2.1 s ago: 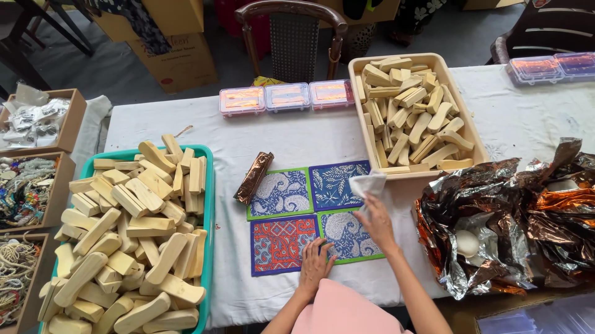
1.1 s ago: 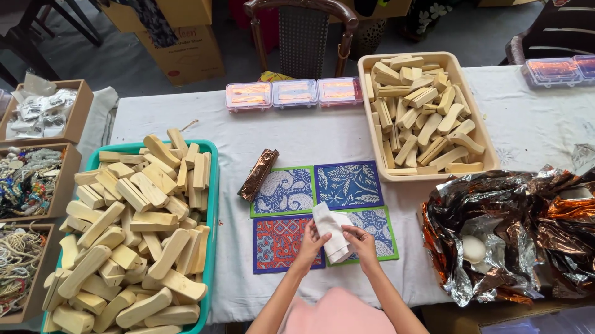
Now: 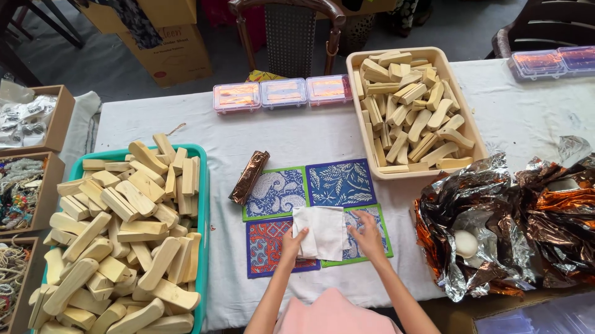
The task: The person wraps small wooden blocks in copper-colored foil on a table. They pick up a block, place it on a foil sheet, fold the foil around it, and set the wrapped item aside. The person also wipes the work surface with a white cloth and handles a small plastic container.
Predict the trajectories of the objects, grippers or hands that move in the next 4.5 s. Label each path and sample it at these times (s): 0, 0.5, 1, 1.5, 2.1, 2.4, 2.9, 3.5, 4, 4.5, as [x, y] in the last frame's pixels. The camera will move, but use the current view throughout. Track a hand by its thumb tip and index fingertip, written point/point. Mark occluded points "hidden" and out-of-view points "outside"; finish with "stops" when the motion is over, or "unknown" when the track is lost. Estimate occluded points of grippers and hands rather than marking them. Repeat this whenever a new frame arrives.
pale wooden block: [418, 126] [418, 126] [418, 126] [418, 126] [418, 126] [418, 126] [421, 127] [419, 127] [425, 125] [348, 182]
pale wooden block: hidden hidden hidden hidden hidden hidden hidden hidden [413, 123] [335, 194]
right hand: [349, 228]/[353, 211] [391, 160]/[411, 144] [404, 147]/[414, 125] [395, 149]/[408, 132] [426, 127]/[438, 126] [393, 137]/[407, 118] [405, 133]/[417, 140] [398, 138]/[413, 126] [412, 135]/[418, 129] [348, 202]/[347, 189]

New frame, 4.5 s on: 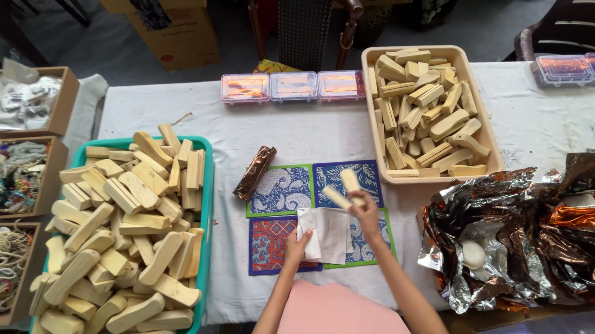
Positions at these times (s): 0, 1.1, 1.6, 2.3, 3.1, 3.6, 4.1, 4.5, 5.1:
white cloth: [324, 235] [325, 247] [318, 241] [317, 233] [318, 222] [312, 219] [319, 219] [326, 229] [318, 235]
pale wooden block: [352, 186] [324, 209] [324, 209] hidden hidden hidden hidden [326, 215] [314, 211]
pale wooden block: [338, 199] [300, 243] stops
left hand: [310, 230]/[309, 227] [303, 235]/[294, 222] [286, 230]/[295, 232] [278, 223]/[283, 224] [314, 264]/[315, 251] [309, 270]/[312, 261] [312, 270]/[315, 262] [327, 259]/[309, 227] [312, 244]/[292, 215]
right hand: [352, 206]/[351, 193] [344, 235]/[328, 228] [353, 229]/[342, 231] [361, 222]/[352, 227] [342, 214]/[351, 198] [318, 216]/[318, 200] [327, 214]/[329, 197] [337, 215]/[315, 219] [323, 221]/[317, 212]

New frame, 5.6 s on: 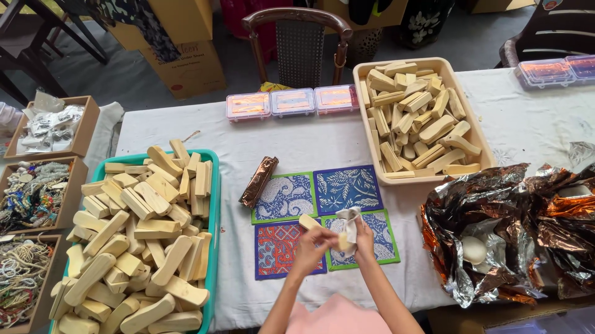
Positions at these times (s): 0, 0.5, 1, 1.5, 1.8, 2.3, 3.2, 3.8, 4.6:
white cloth: [348, 227] [339, 230] [334, 237] [350, 220] [342, 225] [335, 232] [331, 233] [347, 234] [333, 233]
pale wooden block: [344, 241] [328, 225] [319, 221] [346, 237] [330, 221] [318, 219] [317, 217] [335, 230] [317, 220]
left hand: [334, 242]/[334, 235] [333, 246]/[312, 220] [303, 224]/[307, 214] [347, 252]/[329, 226] [339, 247]/[307, 224] [309, 220]/[298, 205] [328, 243]/[289, 225] [337, 244]/[336, 229] [321, 237]/[298, 210]
right hand: [358, 216]/[350, 214] [338, 225]/[326, 222] [339, 220]/[331, 220] [356, 221]/[344, 217] [341, 223]/[325, 221] [338, 223]/[331, 216] [331, 228]/[323, 221] [349, 223]/[337, 218] [335, 223]/[327, 223]

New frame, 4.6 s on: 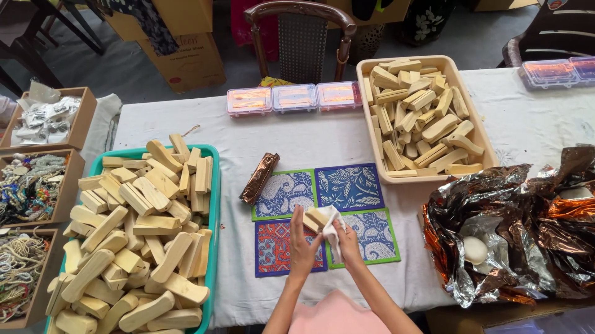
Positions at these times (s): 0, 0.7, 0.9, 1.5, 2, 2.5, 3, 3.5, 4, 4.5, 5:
white cloth: [333, 230] [336, 230] [340, 220] [351, 223] [344, 229] [333, 225] [343, 225] [321, 233] [330, 248] [351, 222] [342, 241]
pale wooden block: [318, 217] [329, 221] [335, 204] [331, 213] stops
pale wooden block: [311, 224] [311, 224] [313, 223] [297, 234] [335, 247] [343, 233] [342, 252] [326, 218] [306, 230] [348, 249] [340, 217]
left hand: [322, 234]/[299, 207] [336, 245]/[315, 215] [322, 238]/[316, 211] [301, 243]/[288, 233] [343, 257]/[335, 240] [338, 253]/[334, 237] [345, 269]/[330, 239] [321, 251]/[300, 222] [312, 245]/[291, 214] [344, 268]/[337, 245] [345, 248]/[325, 228]
right hand: [336, 221]/[327, 220] [337, 221]/[328, 220] [342, 217]/[340, 211] [361, 215]/[353, 212] [351, 217]/[341, 212] [352, 220]/[338, 221] [353, 217]/[342, 212] [328, 221]/[320, 219] [334, 233]/[329, 233] [364, 228]/[354, 223] [344, 230]/[339, 222]

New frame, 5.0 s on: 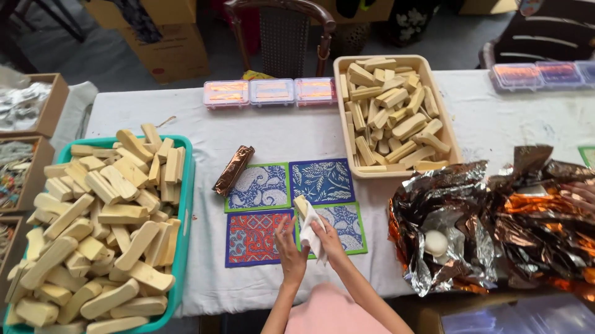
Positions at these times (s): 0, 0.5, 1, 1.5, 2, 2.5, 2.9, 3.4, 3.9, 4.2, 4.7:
white cloth: [311, 233] [317, 228] [319, 210] [295, 238] [299, 239] [305, 236] [321, 211] [313, 201] [299, 233] [301, 235] [357, 190]
pale wooden block: [303, 207] [300, 222] [313, 231] [284, 217] [291, 216] [287, 223] [302, 216] [312, 226] [288, 217] [285, 233] [287, 242]
left hand: [312, 238]/[292, 219] [288, 225]/[286, 214] [310, 254]/[292, 218] [292, 244]/[268, 213] [275, 234]/[261, 214] [276, 228]/[271, 213] [289, 231]/[288, 215] [303, 247]/[295, 219] [291, 239]/[279, 207] [288, 242]/[288, 230] [286, 242]/[287, 245]
right hand: [314, 221]/[310, 214] [322, 216]/[316, 215] [330, 215]/[322, 211] [297, 225]/[290, 221] [304, 226]/[298, 221] [308, 224]/[302, 224] [328, 205]/[323, 201] [326, 207]/[317, 201] [300, 223]/[295, 224] [303, 227]/[303, 227] [361, 191]/[362, 183]

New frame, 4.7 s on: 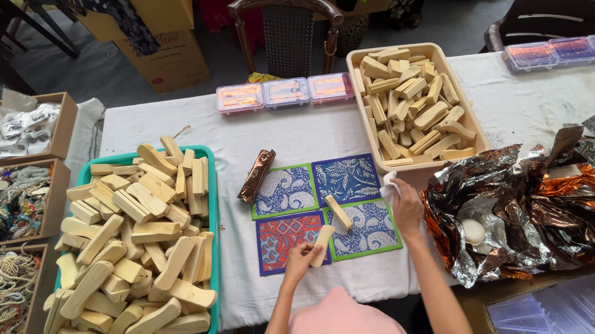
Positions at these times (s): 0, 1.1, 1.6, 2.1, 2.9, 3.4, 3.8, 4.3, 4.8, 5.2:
white cloth: [390, 187] [405, 193] stops
pale wooden block: [338, 212] [338, 214] [343, 209] [338, 215] [333, 224] [325, 226] [324, 219] stops
pale wooden block: [321, 245] [311, 238] [306, 239] [311, 227] [325, 226] [322, 229] [322, 222] stops
left hand: [320, 246]/[320, 249] [312, 242]/[315, 239] [307, 241]/[310, 239] [312, 230]/[312, 225] [322, 236]/[322, 214] [320, 236]/[319, 217] [315, 229]/[319, 210] stops
right hand: [394, 188]/[394, 179] [338, 219]/[348, 199] [348, 221]/[351, 204] [337, 224]/[345, 211] [345, 223]/[353, 209] [335, 228]/[328, 212] [335, 223]/[330, 209] stops

